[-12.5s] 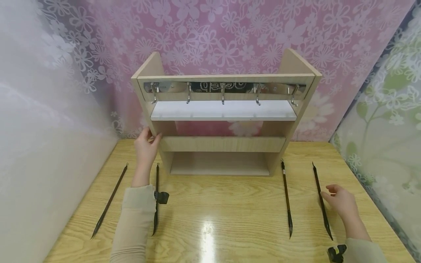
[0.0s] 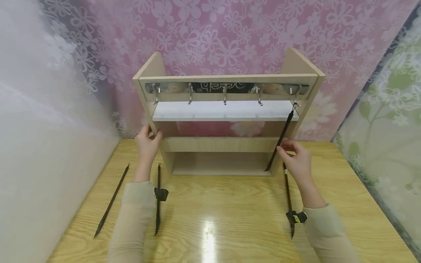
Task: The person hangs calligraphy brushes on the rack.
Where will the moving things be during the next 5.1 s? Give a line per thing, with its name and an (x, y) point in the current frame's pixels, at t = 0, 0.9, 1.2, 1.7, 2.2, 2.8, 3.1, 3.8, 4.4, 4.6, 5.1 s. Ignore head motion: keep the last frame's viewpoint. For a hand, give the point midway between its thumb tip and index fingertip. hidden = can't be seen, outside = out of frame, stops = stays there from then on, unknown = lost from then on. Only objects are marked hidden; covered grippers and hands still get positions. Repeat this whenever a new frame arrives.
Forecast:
right hand: (286, 146) (302, 160) (304, 166) (301, 176) (299, 181) (297, 183) (296, 183) (295, 186) stops

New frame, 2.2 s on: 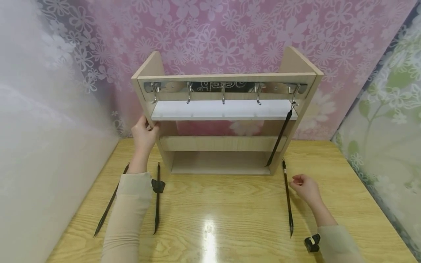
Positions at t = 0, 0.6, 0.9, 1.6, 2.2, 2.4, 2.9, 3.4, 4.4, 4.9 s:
brown calligraphy brush with white label: (288, 197) (288, 197) (288, 197) (288, 197) (288, 197) (288, 198) hidden hidden (297, 180) (293, 173)

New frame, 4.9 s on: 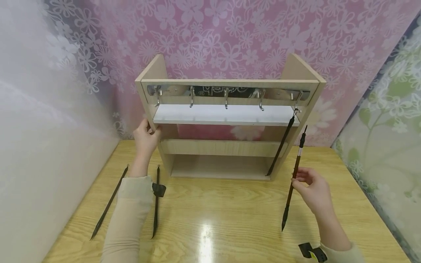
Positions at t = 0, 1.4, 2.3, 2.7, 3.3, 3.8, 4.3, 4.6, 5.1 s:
brown calligraphy brush with white label: (294, 178) (261, 160) (259, 161) (258, 160) (255, 156) (253, 151) (253, 145) stops
right hand: (300, 175) (266, 158) (264, 158) (263, 157) (260, 155) (258, 152) stops

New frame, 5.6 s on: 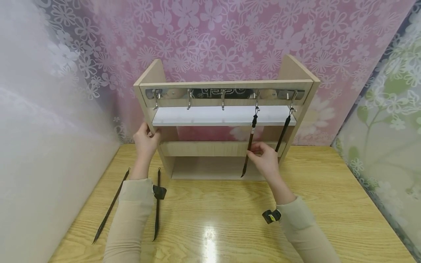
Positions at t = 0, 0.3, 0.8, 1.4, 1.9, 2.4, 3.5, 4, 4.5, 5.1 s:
right hand: (255, 150) (257, 149) (264, 146) (278, 142) (293, 140) (302, 138) (297, 127) stops

